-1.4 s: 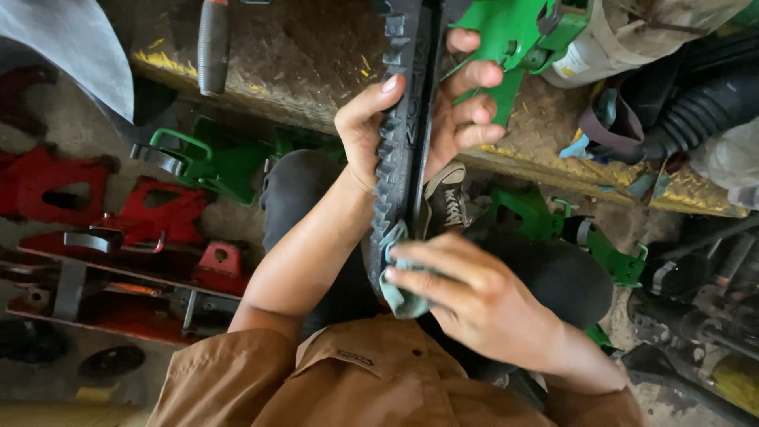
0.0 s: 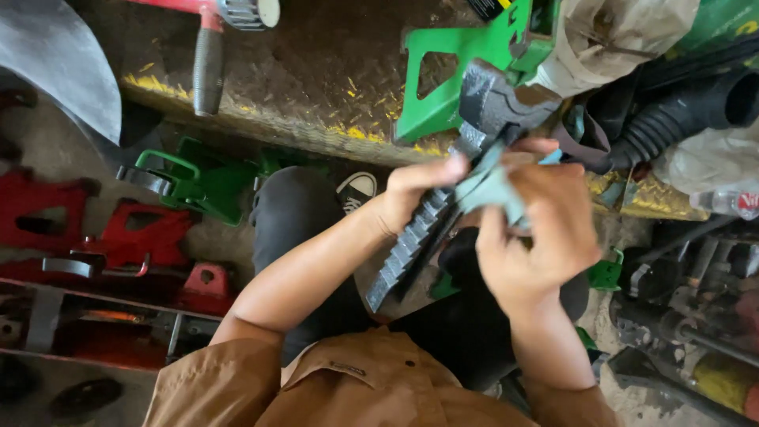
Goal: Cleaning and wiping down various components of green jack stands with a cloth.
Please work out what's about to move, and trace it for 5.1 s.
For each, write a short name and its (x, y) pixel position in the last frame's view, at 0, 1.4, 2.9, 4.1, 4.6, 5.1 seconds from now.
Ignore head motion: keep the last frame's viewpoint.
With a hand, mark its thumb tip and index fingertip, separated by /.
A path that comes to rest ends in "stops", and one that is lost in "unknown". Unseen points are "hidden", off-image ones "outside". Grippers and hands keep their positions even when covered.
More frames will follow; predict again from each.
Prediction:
dark toothed ratchet bar: (448, 190) (363, 131) (414, 187) (453, 185) (482, 174) (485, 191)
light blue-green cloth: (492, 184) (438, 291) (405, 291) (504, 160) (549, 166) (548, 150)
left hand: (457, 168)/(531, 160) (303, 63)/(386, 19) (405, 155)/(455, 168) (455, 214)/(469, 194) (476, 212)/(495, 132) (481, 208)/(500, 155)
right hand: (485, 193)/(493, 179) (439, 291)/(430, 262) (411, 316)/(439, 289) (503, 175)/(520, 154) (548, 173)/(559, 149) (558, 250)/(566, 161)

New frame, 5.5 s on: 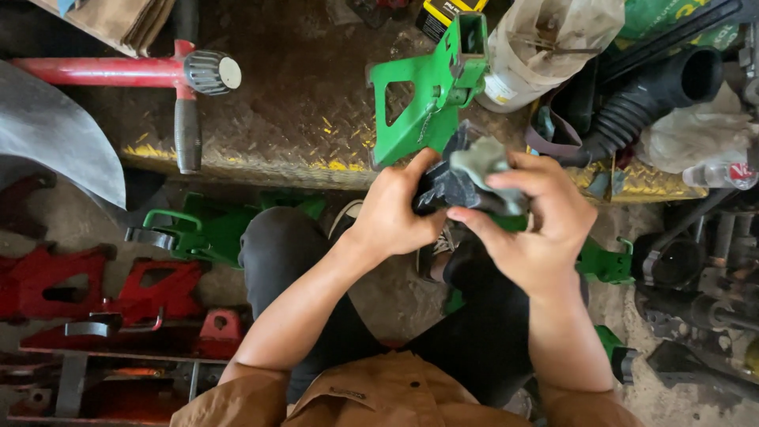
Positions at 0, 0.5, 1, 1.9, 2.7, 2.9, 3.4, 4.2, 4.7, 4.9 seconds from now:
dark toothed ratchet bar: (441, 190) (430, 174) (421, 160) (398, 151) (392, 170) (364, 149) (323, 119) (309, 92) (306, 94) (330, 98)
light blue-green cloth: (486, 166) (497, 175) (437, 209) (460, 234) (440, 248) (445, 247) (461, 209) (459, 213) (451, 208) (458, 269)
left hand: (442, 209)/(442, 161) (432, 195)/(425, 150) (436, 184)/(409, 132) (408, 167)/(403, 134) (412, 167)/(397, 150) unknown
right hand: (454, 209)/(493, 176) (460, 204)/(514, 193) (493, 176)/(437, 169) (474, 170)/(460, 173) (461, 217)/(452, 219) (463, 219)/(452, 219) (474, 187)/(463, 184) (469, 192)/(460, 187) (462, 191)/(454, 184) (440, 260)/(442, 254)

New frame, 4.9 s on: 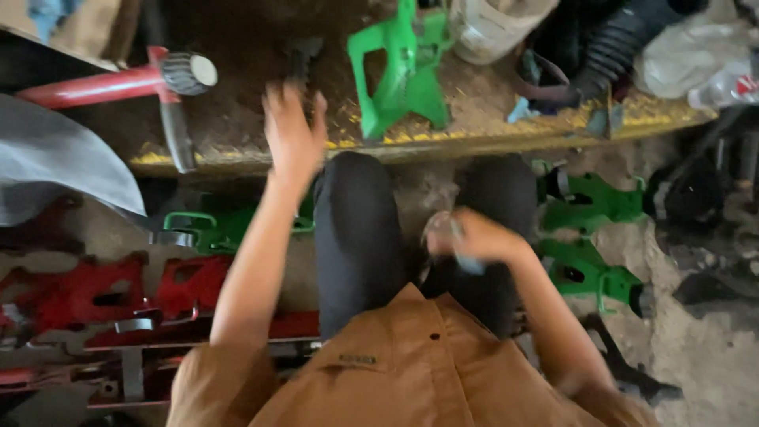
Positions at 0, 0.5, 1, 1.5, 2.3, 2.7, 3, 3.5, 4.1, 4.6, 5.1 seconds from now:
light blue-green cloth: (457, 243) (488, 269) (495, 270) (486, 258) (474, 206) (403, 263) (421, 206) (430, 230) (454, 131) (454, 75) (478, 35)
green jack stand base: (403, 65) (403, 65) (403, 65) (406, 62) (341, 171) (372, 197) (382, 202) (384, 191) (391, 125) (389, 83) (389, 60)
left hand: (319, 103)/(298, 91) (383, 284)/(382, 292) (425, 115)/(392, 71) (443, 53)/(427, 5) (338, 195)/(307, 147) (342, 201)/(340, 157) (354, 201)/(353, 158) (357, 195)/(362, 156) (369, 120)/(385, 85) (368, 73)/(376, 21) (369, 53)/outside
right hand: (436, 238)/(440, 231) (470, 272)/(464, 273) (469, 249)/(473, 249) (472, 241)/(468, 245) (481, 231)/(480, 205) (426, 281)/(406, 265) (452, 223)/(424, 210) (455, 253)/(439, 244) (483, 148)/(479, 131) (467, 92)/(470, 70) (478, 40)/(484, 20)

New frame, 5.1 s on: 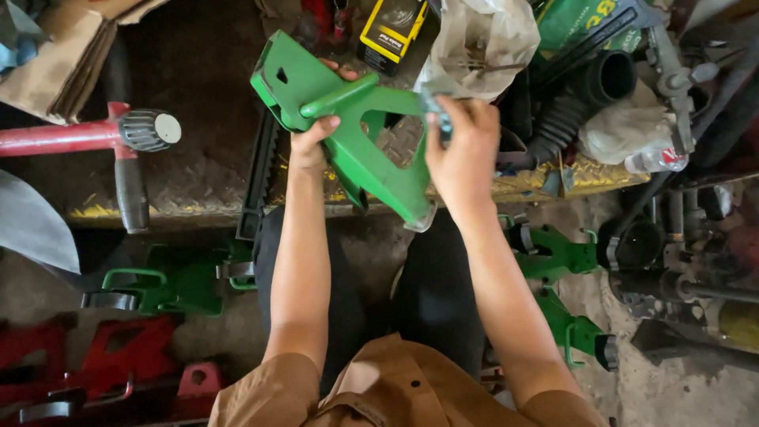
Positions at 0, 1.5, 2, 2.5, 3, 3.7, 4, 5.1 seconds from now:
light blue-green cloth: (435, 113) (404, 89) (427, 127) (424, 122) (415, 172) (423, 145) (408, 146) (415, 297)
green jack stand base: (353, 125) (376, 139) (395, 161) (399, 183) (395, 195) (395, 194) (393, 193) (401, 194)
left hand: (334, 125)/(331, 66) (419, 175)/(387, 150) (424, 210)/(414, 187) (421, 221)/(420, 195) (405, 224)/(405, 189) (411, 238)/(406, 198) (411, 238)/(405, 197) (405, 229)/(406, 208)
right hand: (436, 117)/(440, 100) (402, 124)/(408, 99) (422, 146)/(433, 127) (440, 148)/(437, 135) (432, 179)/(428, 173) (446, 170)/(419, 153) (433, 168)/(411, 155) (425, 293)/(416, 286)

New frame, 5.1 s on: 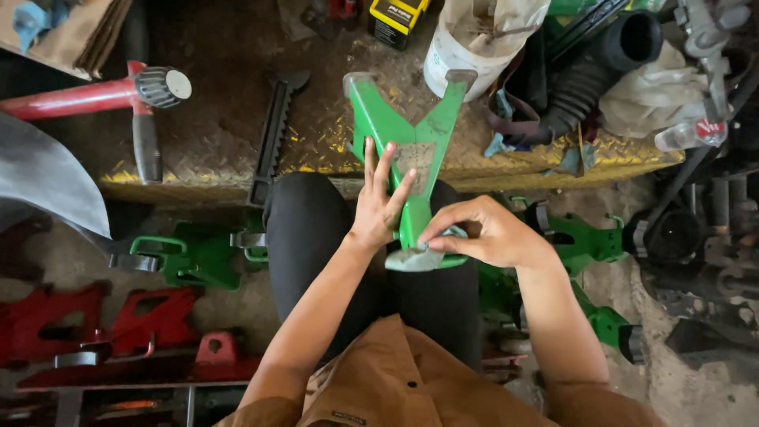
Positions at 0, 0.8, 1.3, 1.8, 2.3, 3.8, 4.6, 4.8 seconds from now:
light blue-green cloth: (421, 254) (401, 164) (368, 123) (459, 85) (416, 198) (453, 77) (439, 136) (433, 137)
left hand: (415, 199)/(415, 170) (419, 201)/(410, 169) (423, 205)/(417, 170) (428, 203)/(413, 167) (421, 202)/(400, 162) (428, 204)/(405, 159) stops
right hand: (431, 251)/(422, 244) (411, 169)/(406, 158) (380, 128)/(379, 117) (455, 87)/(456, 81) (432, 210)/(428, 202) (454, 83)/(463, 75) (449, 162)/(445, 115) (445, 153)/(438, 123)

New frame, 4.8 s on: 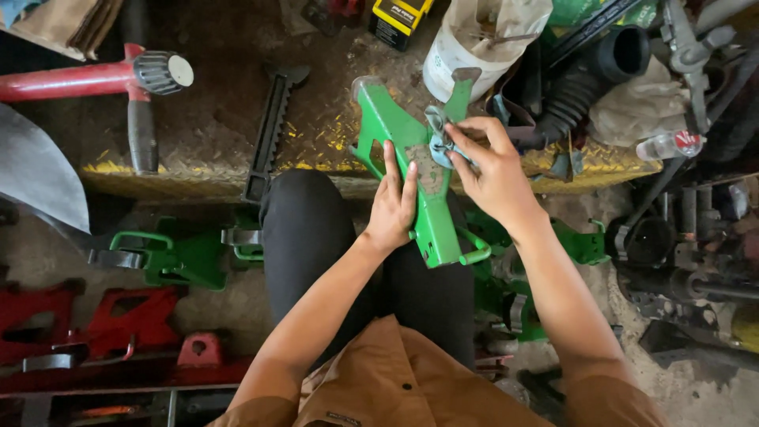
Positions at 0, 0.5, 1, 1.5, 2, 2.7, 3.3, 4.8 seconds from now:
light blue-green cloth: (440, 139) (426, 170) (446, 126) (397, 142) (424, 140) (369, 97) (332, 55) (301, 168)
green jack stand base: (420, 166) (420, 162) (418, 161) (420, 166) (421, 165) (346, 141) (324, 133) (322, 118)
left hand: (424, 202)/(412, 162) (421, 203)/(409, 160) (418, 200)/(405, 156) (427, 207)/(391, 156) (426, 204)/(399, 158) (384, 174)/(359, 154) (363, 163)/(308, 137) (323, 159)/(297, 136)
right hand: (450, 155)/(446, 125) (441, 174)/(433, 164) (453, 142)/(451, 124) (403, 152)/(397, 143) (426, 158)/(421, 140) (381, 117)/(374, 97) (351, 94)/(332, 65) (334, 172)/(310, 162)

